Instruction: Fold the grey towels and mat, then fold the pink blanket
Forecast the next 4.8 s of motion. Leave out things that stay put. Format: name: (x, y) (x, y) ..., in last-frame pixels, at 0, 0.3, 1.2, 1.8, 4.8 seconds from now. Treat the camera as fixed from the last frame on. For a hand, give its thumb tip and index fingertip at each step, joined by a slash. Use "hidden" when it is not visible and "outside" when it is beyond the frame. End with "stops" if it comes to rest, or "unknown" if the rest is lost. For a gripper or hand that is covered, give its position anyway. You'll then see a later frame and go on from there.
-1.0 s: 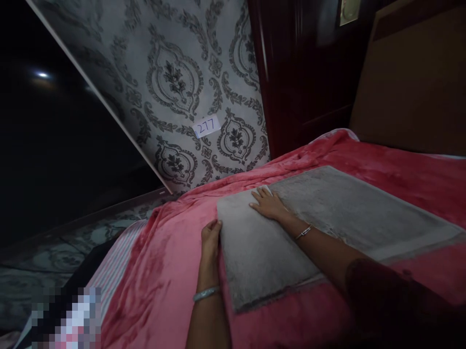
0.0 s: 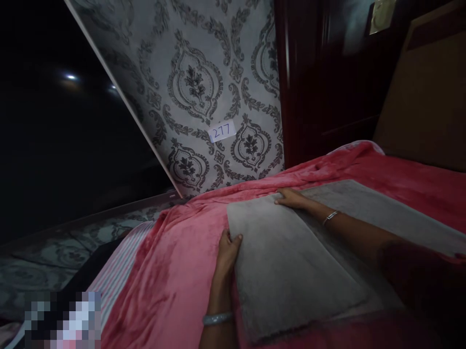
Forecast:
grey towel: (319, 252) (322, 251) (262, 252) (257, 254) (216, 275)
right hand: (275, 202)/(275, 195) (278, 193)/(278, 189) (243, 283)/(233, 258) (315, 253)/(299, 235) (242, 271)/(236, 259)

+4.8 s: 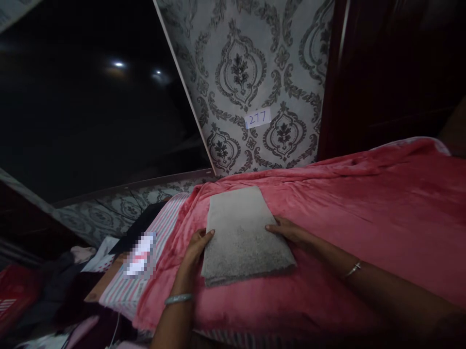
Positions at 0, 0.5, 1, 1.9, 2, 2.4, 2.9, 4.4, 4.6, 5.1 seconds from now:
grey towel: (242, 233) (319, 254) (336, 259) (331, 223) (320, 227) (310, 237) (303, 234) (315, 233) stops
left hand: (216, 231)/(213, 232) (288, 268)/(285, 254) (237, 234)/(239, 238) (257, 217)/(252, 215) (261, 228)/(255, 225) (255, 218)/(247, 224) (251, 200)/(249, 205) (278, 247)/(264, 225) (275, 248)/(263, 229) (347, 235)/(331, 214)
right hand: (266, 230)/(260, 224) (331, 213)/(316, 201) (382, 223)/(375, 229) unknown

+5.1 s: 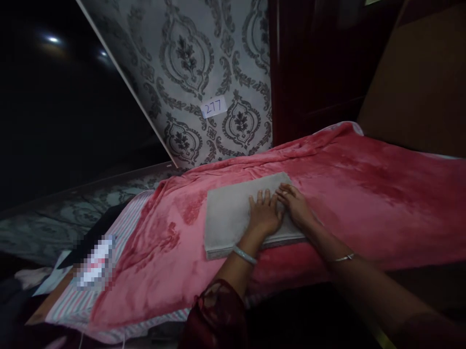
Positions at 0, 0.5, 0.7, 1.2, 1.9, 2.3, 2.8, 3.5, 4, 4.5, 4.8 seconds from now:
left hand: (285, 209)/(276, 194) (228, 221)/(217, 209) (238, 204)/(230, 193) (253, 193)/(245, 185) (229, 200)/(221, 192) (274, 224)/(264, 207) (213, 242)/(206, 229) (268, 188)/(264, 179) (246, 191)/(239, 184) (228, 199)/(221, 191) (290, 211)/(286, 194)
right hand: (281, 190)/(278, 182) (277, 194)/(275, 187) (271, 181)/(266, 174) (260, 187)/(258, 181) (261, 190)/(259, 182) (269, 208)/(261, 198) (267, 208)/(261, 197) (272, 178)/(265, 169) (270, 182)/(263, 174) (274, 171)/(268, 170) (286, 179)/(280, 178)

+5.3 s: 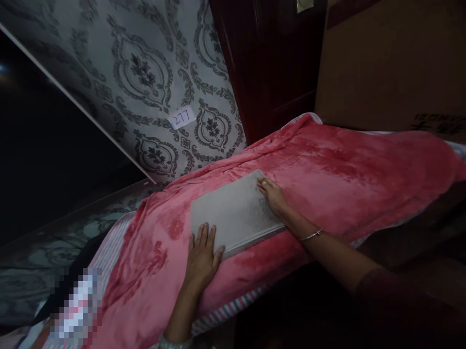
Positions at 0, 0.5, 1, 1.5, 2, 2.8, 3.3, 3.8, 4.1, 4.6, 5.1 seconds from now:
grey towel: (234, 213) (234, 213) (227, 205) (233, 214) stops
left hand: (220, 246)/(214, 227) (202, 260)/(208, 240) (179, 239)/(186, 227) (161, 185)/(165, 185) (226, 198)/(221, 189) (207, 206)/(200, 203) (256, 186)/(250, 179) (202, 208)/(197, 202) (232, 206)/(227, 196) (238, 229)/(226, 216) (213, 231)/(208, 218)
right hand: (261, 181)/(256, 180) (275, 239)/(261, 217) (284, 198)/(272, 193) (255, 135)/(251, 133) (241, 184)/(239, 177) (244, 179)/(242, 173) (257, 169)/(253, 167) (256, 168)/(252, 168) (255, 171)/(251, 170) (259, 182)/(257, 182) (259, 175)/(255, 177)

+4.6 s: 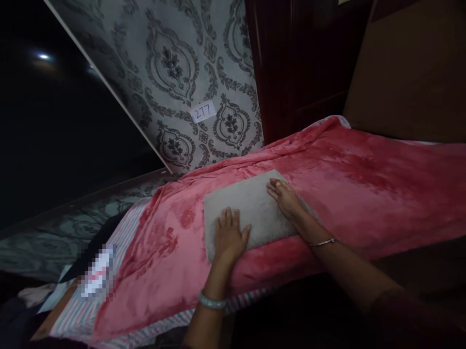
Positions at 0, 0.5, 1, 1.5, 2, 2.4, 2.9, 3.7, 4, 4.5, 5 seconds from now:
grey towel: (251, 210) (251, 210) (251, 210) (251, 210) (251, 210) (251, 210) (251, 210) (243, 215) stops
left hand: (247, 226)/(237, 211) (223, 225)/(219, 211) (249, 193)/(244, 184) (213, 199)/(210, 193) (297, 221)/(286, 203) (254, 236)/(241, 216) (231, 209)/(227, 197) (207, 201)/(201, 197) (207, 201)/(201, 196) (208, 197)/(207, 196) (209, 198)/(204, 193)
right hand: (274, 181)/(272, 181) (275, 174)/(270, 177) (252, 188)/(251, 181) (251, 185)/(250, 178) (290, 173)/(278, 170) (289, 175)/(278, 175) (260, 177)/(255, 171) (270, 181)/(275, 173) (273, 178)/(276, 169) (273, 178)/(277, 173) unknown

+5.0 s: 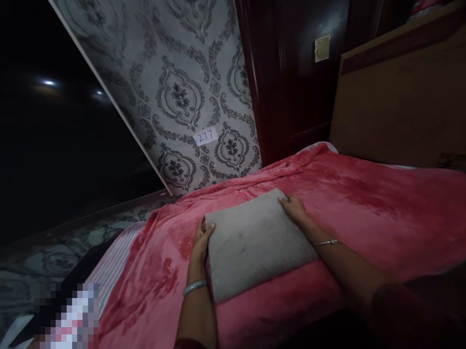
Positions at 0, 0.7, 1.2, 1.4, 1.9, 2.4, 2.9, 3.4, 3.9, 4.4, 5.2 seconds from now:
grey towel: (256, 241) (257, 238) (262, 244) (270, 246) (262, 241) (262, 241) (262, 241) (262, 241) (262, 244) (260, 240) (262, 275)
left hand: (215, 222)/(208, 216) (211, 217)/(202, 206) unknown

